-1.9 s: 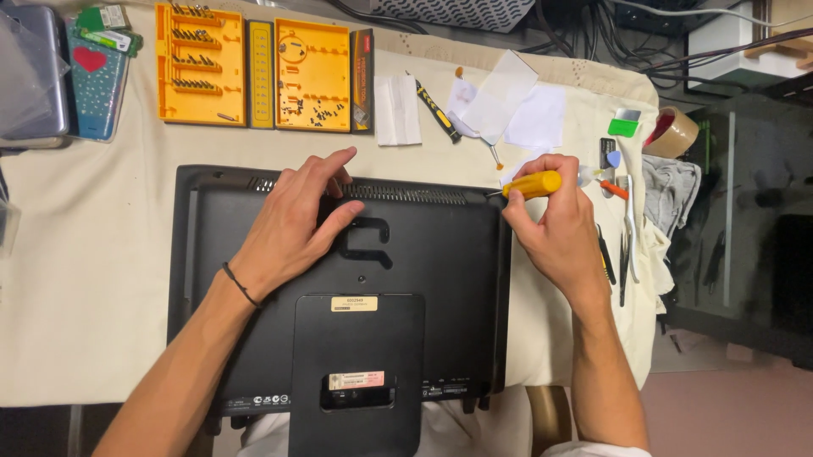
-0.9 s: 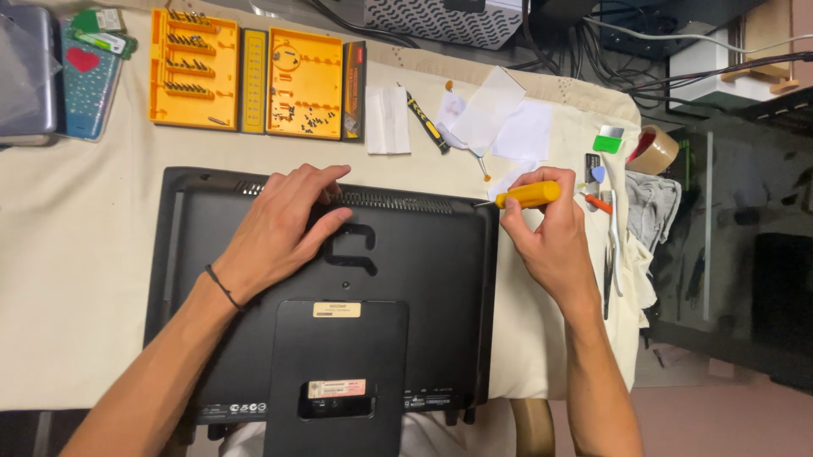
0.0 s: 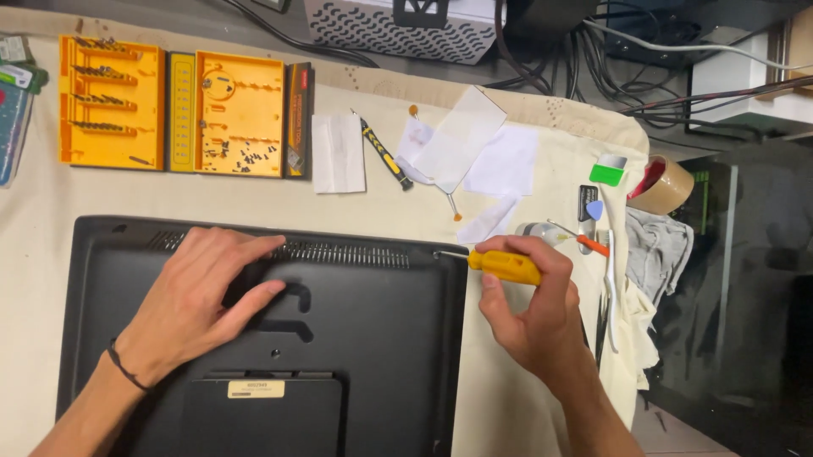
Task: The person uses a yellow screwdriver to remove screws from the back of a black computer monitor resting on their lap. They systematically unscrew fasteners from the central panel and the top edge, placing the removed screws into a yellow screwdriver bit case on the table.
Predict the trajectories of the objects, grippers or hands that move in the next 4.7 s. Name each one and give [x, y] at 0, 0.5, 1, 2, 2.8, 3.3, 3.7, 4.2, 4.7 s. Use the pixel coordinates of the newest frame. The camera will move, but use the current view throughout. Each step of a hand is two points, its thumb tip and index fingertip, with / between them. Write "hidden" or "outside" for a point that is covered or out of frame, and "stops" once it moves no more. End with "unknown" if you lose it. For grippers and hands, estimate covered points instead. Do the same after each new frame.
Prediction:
yellow screwdriver: [500, 264] [478, 291] [481, 280] [467, 247] [468, 261] [467, 265] [460, 261] [458, 272] [459, 275]
left hand: [280, 287]/[277, 243] [283, 287]/[280, 246] [284, 288]/[282, 247] [284, 285]/[283, 248] [286, 286]/[283, 251] [284, 285]/[282, 252] [280, 284]/[279, 252] [247, 281]/[254, 260] [57, 283]/[43, 258]
right hand: [485, 275]/[508, 245] [473, 305]/[470, 278] [481, 291]/[483, 268] [471, 260]/[457, 219] [477, 275]/[492, 268] [453, 278]/[495, 273] [469, 273]/[482, 273] [453, 269]/[476, 281] [467, 276]/[487, 285]

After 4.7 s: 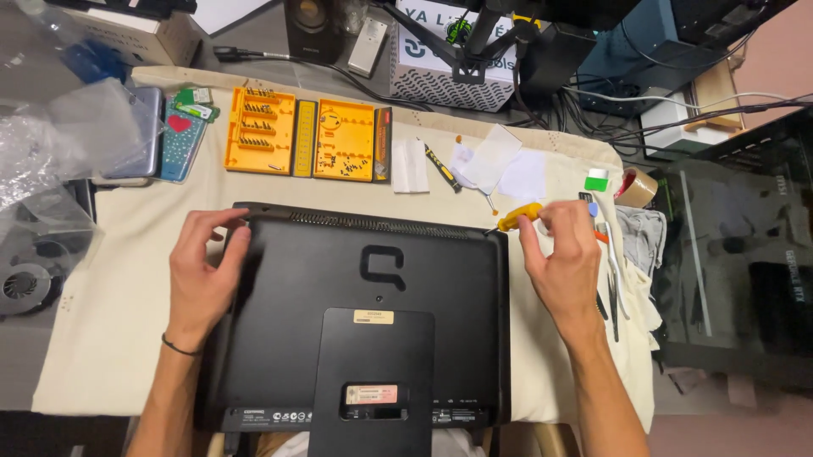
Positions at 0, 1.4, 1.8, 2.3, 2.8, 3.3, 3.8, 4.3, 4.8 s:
left hand: [244, 229]/[243, 208] [298, 263]/[294, 251] stops
right hand: [523, 218]/[539, 219] [496, 225]/[517, 221] [502, 224]/[512, 212] [511, 229]/[520, 206] [510, 217]/[526, 207] [504, 213]/[527, 210] [502, 215]/[523, 203] [511, 228]/[515, 210] [511, 236]/[514, 215]

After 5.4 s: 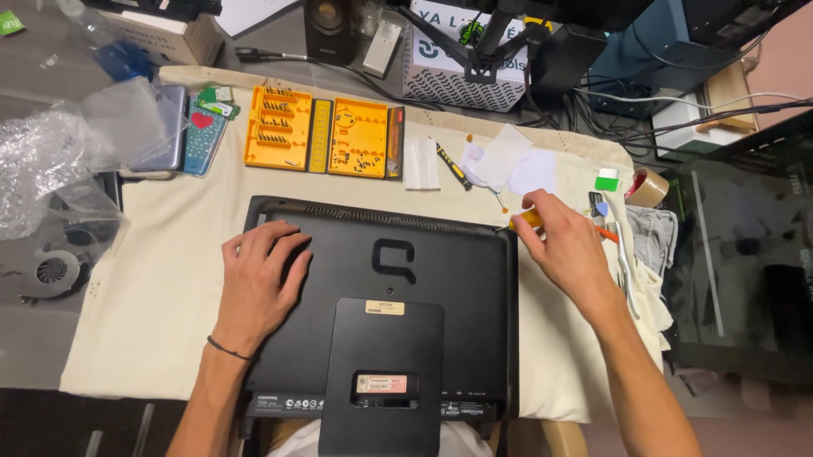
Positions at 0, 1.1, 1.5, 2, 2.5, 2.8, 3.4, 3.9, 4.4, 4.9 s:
yellow screwdriver: [526, 221] [505, 202] [392, 149] [329, 147] [304, 156] [286, 158] [271, 160] [260, 157] [247, 163] [259, 160]
left hand: [308, 253]/[305, 242] [307, 250]/[304, 240] [309, 256]/[302, 238] [300, 255]/[296, 238] [299, 252]/[296, 234] [295, 249]/[293, 231] [292, 242]/[292, 225] [291, 243]/[291, 224] [288, 245]/[291, 226] [295, 251]/[297, 235]
right hand: [517, 220]/[526, 208] [500, 208]/[514, 195] [388, 158]/[401, 142] [326, 149]/[337, 123] [302, 162]/[305, 128] [281, 169]/[281, 141] [270, 172]/[264, 142] [268, 171]/[246, 141] [258, 170]/[227, 136] [254, 168]/[260, 148]

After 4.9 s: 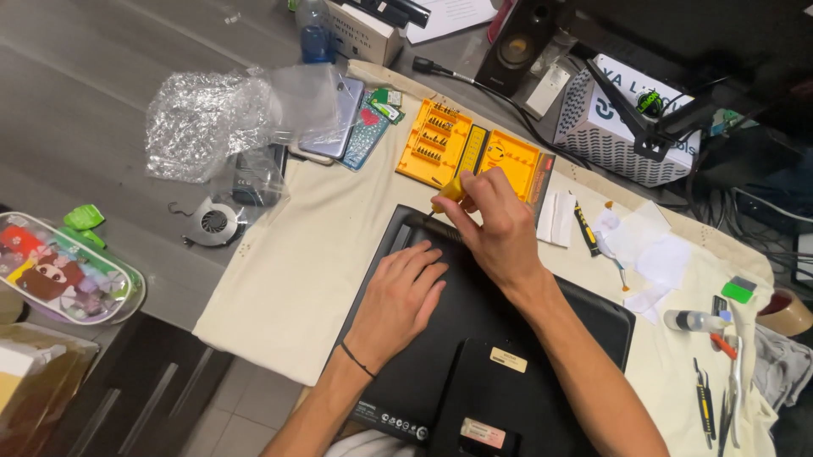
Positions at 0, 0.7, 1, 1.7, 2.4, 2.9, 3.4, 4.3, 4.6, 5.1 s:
yellow screwdriver: [451, 193] [445, 198] [442, 199] [438, 204] [447, 203] [440, 205] [448, 198] [443, 199] [443, 200] [438, 208]
right hand: [442, 199]/[458, 183] [442, 205]/[454, 189] [447, 206]/[453, 194] [443, 206]/[449, 200] [450, 200]/[458, 199] [450, 211]/[446, 206] [450, 202]/[466, 199] [446, 203]/[441, 177] [437, 202]/[448, 192] [443, 222]/[431, 203]

